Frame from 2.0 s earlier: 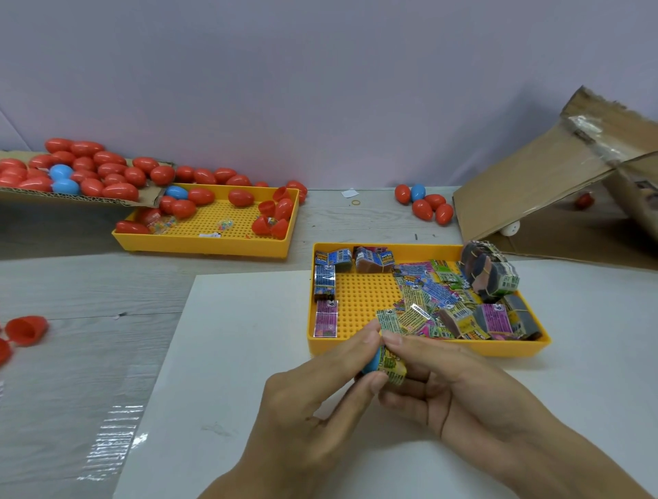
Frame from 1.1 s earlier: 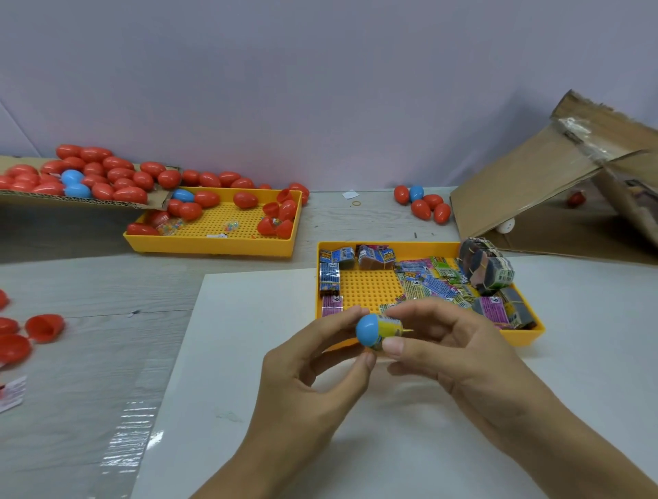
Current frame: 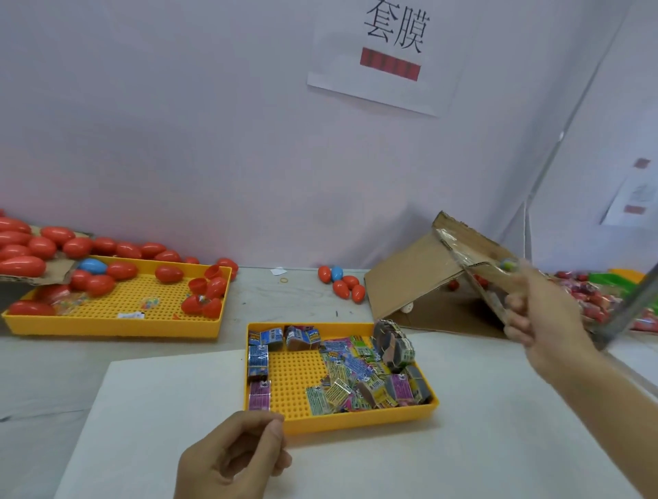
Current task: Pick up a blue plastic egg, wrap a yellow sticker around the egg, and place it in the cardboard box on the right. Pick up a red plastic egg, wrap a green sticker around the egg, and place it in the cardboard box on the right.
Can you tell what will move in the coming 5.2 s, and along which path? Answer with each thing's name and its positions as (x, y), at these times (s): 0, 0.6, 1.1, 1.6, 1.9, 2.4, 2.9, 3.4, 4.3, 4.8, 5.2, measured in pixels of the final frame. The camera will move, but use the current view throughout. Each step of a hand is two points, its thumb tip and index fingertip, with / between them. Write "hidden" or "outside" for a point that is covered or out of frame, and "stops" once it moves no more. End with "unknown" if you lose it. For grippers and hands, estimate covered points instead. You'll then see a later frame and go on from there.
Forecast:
red plastic egg: (169, 275) (169, 275) (175, 266) (281, 417) (300, 443) (305, 428) (304, 423) (301, 434) (278, 430) (279, 469) (249, 467)
green sticker sleeve: hidden hidden hidden hidden hidden hidden hidden hidden (330, 412) (309, 423) (301, 429)
left hand: (275, 432)/(284, 437) (210, 339)/(216, 341) (176, 269)/(174, 254) (286, 449)/(278, 398) (312, 465)/(297, 423) (296, 445)/(294, 421) (291, 449)/(288, 414) (299, 446)/(292, 399) (284, 427)/(280, 410) (283, 435)/(303, 457) (295, 439)/(295, 440)
right hand: (519, 262)/(506, 279) (269, 424)/(260, 435) (261, 413)/(264, 438) (315, 385)/(296, 427) (309, 397)/(316, 449) (322, 418)/(311, 438) (318, 445)/(306, 405) (316, 435)/(302, 414) (313, 426)/(318, 423) (322, 426)/(329, 474) (316, 428)/(300, 443)

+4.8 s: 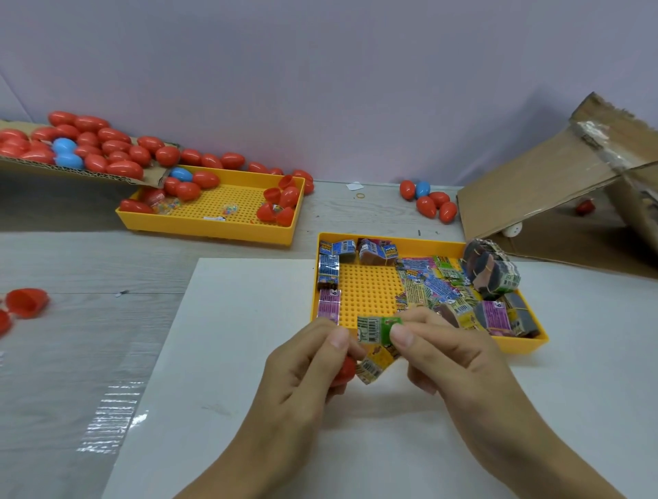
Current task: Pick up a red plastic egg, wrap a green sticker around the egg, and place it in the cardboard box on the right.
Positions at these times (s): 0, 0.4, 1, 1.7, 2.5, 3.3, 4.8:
red plastic egg: (342, 369) (312, 361) (313, 362) (335, 382) (328, 360) (342, 348) (353, 348)
green sticker sleeve: (378, 330) (369, 336) (374, 348) (377, 341) (380, 351) (383, 350) (378, 349)
yellow sticker sleeve: (377, 361) (366, 363) (362, 376) (371, 376) (379, 373) (334, 411) (334, 411)
left hand: (347, 338)/(370, 363) (362, 345)/(362, 346) (364, 351)/(362, 354) (417, 393)/(381, 358) (350, 370)/(348, 343) (365, 362)/(352, 318) (371, 365)/(361, 299)
right hand: (393, 336)/(398, 386) (386, 337)/(368, 350) (377, 368)/(369, 339) (395, 356)/(380, 361) (389, 356)/(385, 361) (400, 345)/(386, 352) (383, 352)/(373, 361)

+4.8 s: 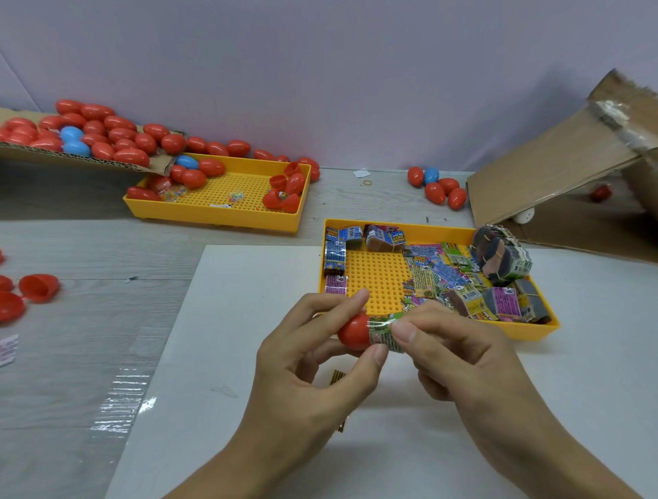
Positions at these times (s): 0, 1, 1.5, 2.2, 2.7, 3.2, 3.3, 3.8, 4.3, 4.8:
red plastic egg: (360, 331) (377, 341) (385, 343) (393, 348) (394, 335) (403, 330) (405, 328) outside hidden hidden
green sticker sleeve: (385, 332) (403, 350) (407, 350) (407, 357) (406, 343) (414, 329) (416, 328) outside hidden hidden
left hand: (378, 348)/(368, 282) (386, 358)/(377, 305) (397, 362)/(378, 302) (391, 363)/(396, 308) (383, 355)/(381, 290) (382, 357)/(382, 313) (374, 354)/(377, 322) (366, 356)/(375, 351) (353, 335)/(356, 345) (263, 175)/(272, 164)
right hand: (390, 334)/(379, 344) (392, 337)/(388, 330) (401, 328)/(372, 330) (402, 336)/(380, 331) (398, 328)/(386, 329) (406, 315)/(400, 325) (424, 308)/(400, 334) outside (389, 312)/(383, 341) (350, 401)/(322, 370)

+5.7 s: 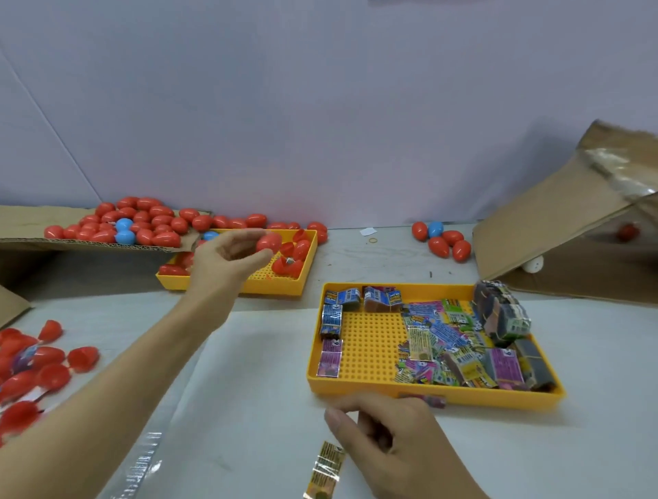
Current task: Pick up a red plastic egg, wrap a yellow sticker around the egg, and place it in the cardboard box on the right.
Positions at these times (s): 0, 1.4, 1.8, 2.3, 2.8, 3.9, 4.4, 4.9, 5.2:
red plastic egg: (268, 243) (345, 418) (343, 428) (281, 371) (292, 415) (286, 436) (305, 436) (306, 437) (300, 431)
yellow sticker sleeve: (325, 471) (325, 471) (325, 471) (319, 479) (339, 421) (331, 459) (357, 425) (354, 452) (347, 444)
left hand: (274, 253)/(269, 229) (338, 430)/(350, 375) (333, 407)/(358, 413) (282, 364)/(285, 347) (353, 438)/(342, 425) (342, 433)/(340, 462) (351, 462)/(349, 452) (348, 450)/(349, 453) (344, 444)/(345, 445)
right hand: (326, 419)/(327, 426) (346, 450)/(364, 395) (352, 436)/(365, 417) (315, 484)/(321, 427) (345, 434)/(353, 422) (339, 484)/(331, 424) (353, 474)/(361, 435) (342, 440)/(357, 468) (355, 456)/(355, 468)

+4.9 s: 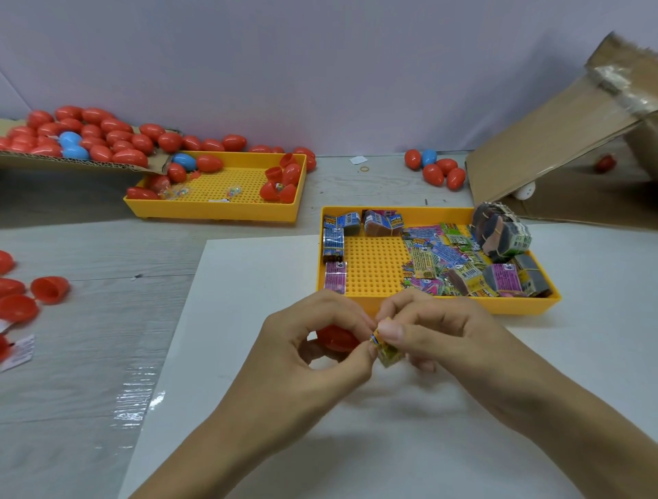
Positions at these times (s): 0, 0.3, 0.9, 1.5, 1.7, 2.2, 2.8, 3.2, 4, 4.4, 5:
red plastic egg: (338, 337) (333, 332) (346, 316) (354, 313) (355, 315) (357, 307) (374, 317) (379, 325) (376, 319) (380, 324) (382, 326)
yellow sticker sleeve: (387, 348) (381, 341) (383, 305) (378, 312) (378, 312) (386, 315) (396, 330) (398, 339) (393, 335) (397, 340) (397, 341)
left hand: (377, 348)/(375, 352) (373, 344)/(372, 346) (366, 335)/(359, 278) (373, 336)/(373, 279) (370, 336)/(373, 278) (376, 327)/(366, 278) (375, 332)/(374, 272) (387, 336)/(379, 274) (383, 342)/(376, 300) (377, 336)/(375, 304) (381, 340)/(385, 302)
right hand: (376, 338)/(388, 363) (392, 349)/(388, 362) (389, 340)/(390, 324) (385, 329)/(376, 333) (381, 335)/(378, 332) (398, 298)/(385, 319) (392, 322)/(379, 313) (394, 317)/(366, 317) (395, 310)/(374, 311) (393, 311)/(369, 318) (398, 316)/(370, 321)

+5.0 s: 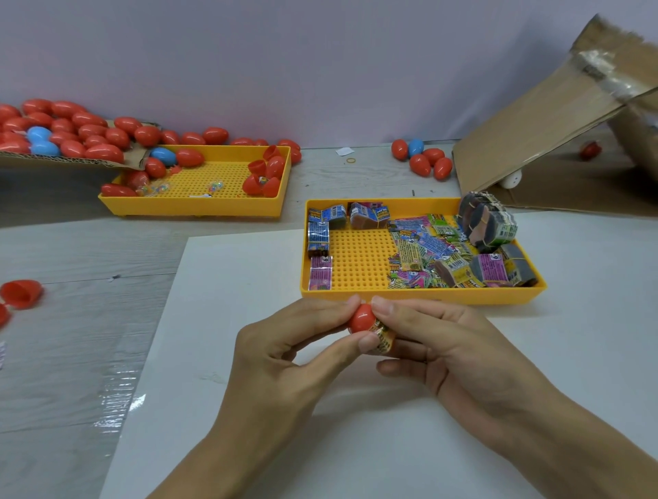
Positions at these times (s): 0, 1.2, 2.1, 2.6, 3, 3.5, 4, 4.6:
red plastic egg: (366, 322) (373, 326) (379, 325) (377, 315) (379, 309) (380, 309) (381, 316) (383, 317)
yellow sticker sleeve: (381, 336) (388, 338) (390, 331) (384, 316) (386, 307) (391, 302) (387, 315) (384, 317)
left hand: (365, 336)/(368, 297) (371, 331)/(360, 292) (366, 329)/(373, 299) (356, 329)/(355, 300) (356, 309)/(362, 274) (366, 330)/(362, 278) (366, 341)/(362, 304) (352, 319)/(362, 295)
right hand: (381, 312)/(354, 316) (373, 304)/(353, 312) (386, 287)/(352, 312) (366, 339)/(361, 275) (377, 328)/(362, 279) (383, 324)/(361, 316) (372, 354)/(355, 301) (363, 349)/(368, 293)

